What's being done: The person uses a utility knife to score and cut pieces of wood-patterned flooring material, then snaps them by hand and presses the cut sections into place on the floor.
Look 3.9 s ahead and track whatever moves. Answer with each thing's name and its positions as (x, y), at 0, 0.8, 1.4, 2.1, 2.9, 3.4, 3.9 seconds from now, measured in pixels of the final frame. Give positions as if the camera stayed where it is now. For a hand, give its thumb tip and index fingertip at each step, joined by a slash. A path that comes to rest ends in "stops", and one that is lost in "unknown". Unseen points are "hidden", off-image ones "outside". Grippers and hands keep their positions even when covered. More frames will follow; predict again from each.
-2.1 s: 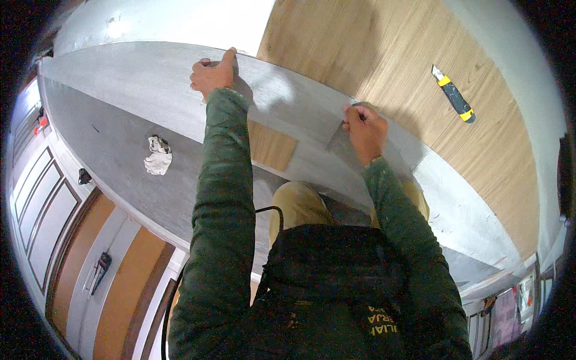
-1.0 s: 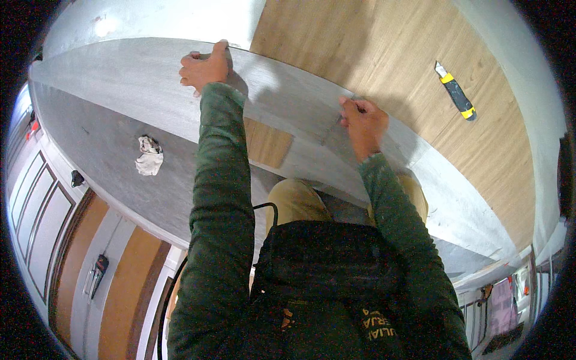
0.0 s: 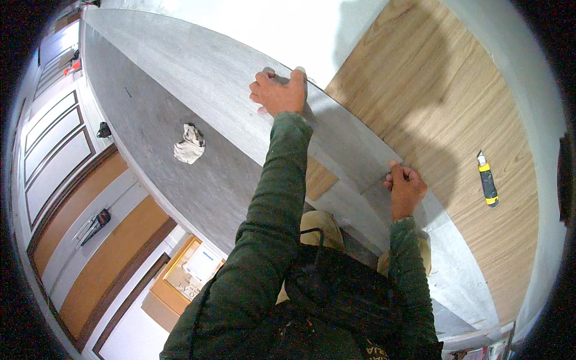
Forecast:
yellow and black utility knife: (487, 180) (487, 180) (487, 180) (489, 181) (371, 119) (353, 116) (352, 116)
light grey flooring plank: (331, 144) (335, 142) (339, 142) (346, 143) (331, 145) stops
left hand: (298, 73)/(272, 75) (289, 68)/(272, 74) (349, 112)/(314, 98) (353, 109)/(326, 93) (343, 113)/(320, 98) (347, 119)/(324, 104) (347, 123)/(324, 106)
right hand: (394, 162)/(394, 169) (391, 163)/(392, 169) (392, 157)/(393, 162) (478, 175)/(480, 171) (375, 131)/(375, 116) (356, 125)/(361, 115) (353, 126)/(360, 116)

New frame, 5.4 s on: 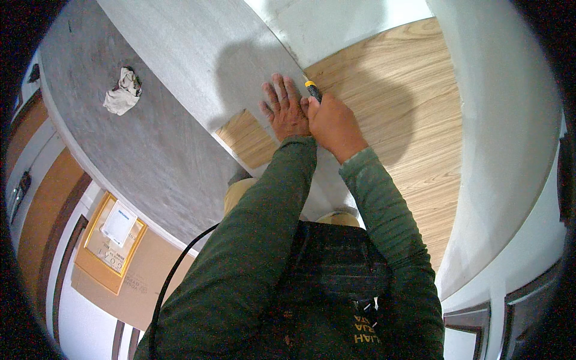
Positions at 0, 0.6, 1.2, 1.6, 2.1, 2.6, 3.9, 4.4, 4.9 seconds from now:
yellow and black utility knife: hidden (316, 93) (315, 92) (316, 92) (316, 92) (325, 105) (339, 129) (341, 134) (343, 139)

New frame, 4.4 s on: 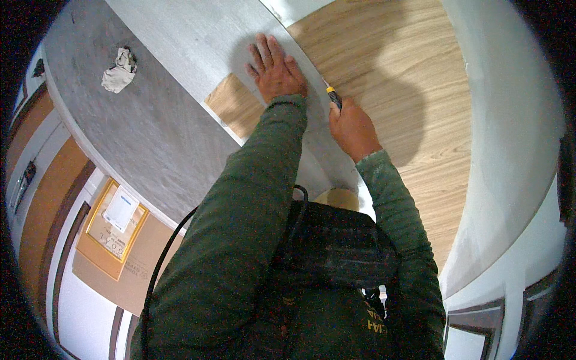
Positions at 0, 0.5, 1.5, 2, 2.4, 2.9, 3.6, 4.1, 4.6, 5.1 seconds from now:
yellow and black utility knife: (335, 98) (338, 104) (343, 109) (342, 112) (341, 108) (338, 102) (402, 161) (394, 165) hidden hidden
light grey flooring plank: (275, 81) (275, 81) (275, 81) (275, 81) (271, 79) (242, 86) (160, 116) stops
wood-patterned flooring plank: (353, 41) (353, 41) (353, 41) (353, 41) (353, 41) (353, 41) (353, 41) (317, 46) (294, 112) (265, 287)
right hand: (331, 104)/(342, 110) (335, 113)/(345, 116) (338, 117)/(348, 116) (338, 120)/(349, 124) (341, 111)/(349, 111) (337, 108)/(344, 105) (391, 162)/(406, 161) (363, 176)/(376, 168) (355, 215)/(381, 206) outside

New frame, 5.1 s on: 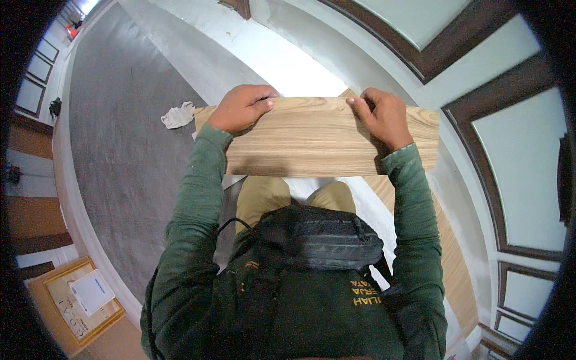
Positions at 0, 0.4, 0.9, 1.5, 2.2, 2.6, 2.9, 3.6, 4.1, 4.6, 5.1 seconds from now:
wood-patterned flooring plank: (320, 137) (331, 146) (340, 147) (344, 152) (351, 160) (354, 164) (356, 166) (397, 153) (374, 153) (354, 169) (356, 166)
wood-patterned flooring offcut: hidden hidden hidden hidden hidden hidden hidden (256, 178) (231, 168) (212, 188) (216, 220)
left hand: (274, 103)/(274, 102) (323, 106)/(307, 113) (328, 102)/(311, 116) (336, 105)/(319, 122) (344, 113)/(328, 129) (348, 117)/(326, 132) (346, 116)/(333, 134) (320, 104)/(306, 109) (253, 111)/(248, 118) (209, 152)/(209, 156) (224, 189)/(223, 192)
right hand: (352, 98)/(365, 105) (378, 110)/(388, 121) (385, 111)/(390, 124) (390, 114)/(393, 129) (396, 120)/(397, 136) (396, 123)/(393, 137) (395, 124)/(392, 136) (377, 115)/(390, 124) (359, 119)/(374, 128) (341, 140)/(350, 147) (336, 142)/(345, 147)

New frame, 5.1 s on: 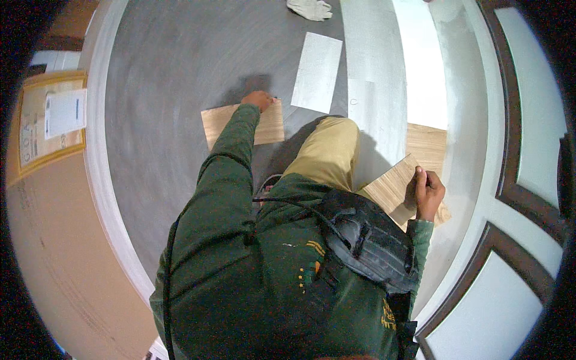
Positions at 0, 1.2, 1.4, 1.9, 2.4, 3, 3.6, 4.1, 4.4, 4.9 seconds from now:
wood-patterned flooring plank: (402, 191) (425, 133) (433, 115) (428, 111) (427, 112) (426, 110) (429, 114) (428, 116) (425, 113) (434, 114)
wood-patterned flooring offcut: (245, 124) (201, 131) (201, 131) hidden hidden hidden hidden hidden hidden hidden
left hand: (270, 98)/(265, 99) (379, 117)/(379, 113) (393, 100)/(392, 97) (397, 95)/(393, 94) (400, 97)/(395, 95) (399, 98)/(386, 98) (407, 113)/(407, 98) (407, 114)/(408, 99) (404, 109)/(405, 94) (406, 107)/(407, 94)
right hand: (420, 167)/(419, 176) (424, 149)/(437, 141) (398, 183)/(406, 180) (373, 195)/(380, 188) (373, 195)/(378, 190) (372, 197)/(377, 191) (373, 197)/(378, 192) (377, 196)/(381, 192) (407, 149)/(417, 144) (406, 123)/(420, 122)

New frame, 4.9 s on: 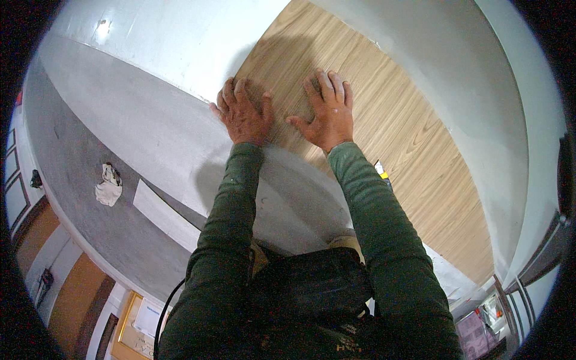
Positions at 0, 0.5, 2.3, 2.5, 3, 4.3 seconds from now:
left hand: (268, 94)/(244, 79) (274, 96)/(254, 75) (276, 74)/(261, 50) (271, 70)/(255, 47) (239, 82)/(219, 65) (243, 116)/(204, 97)
right hand: (294, 117)/(311, 81) (297, 115)/(312, 81) (301, 105)/(313, 79) (303, 105)/(314, 82) (303, 104)/(316, 79) (307, 96)/(322, 69)

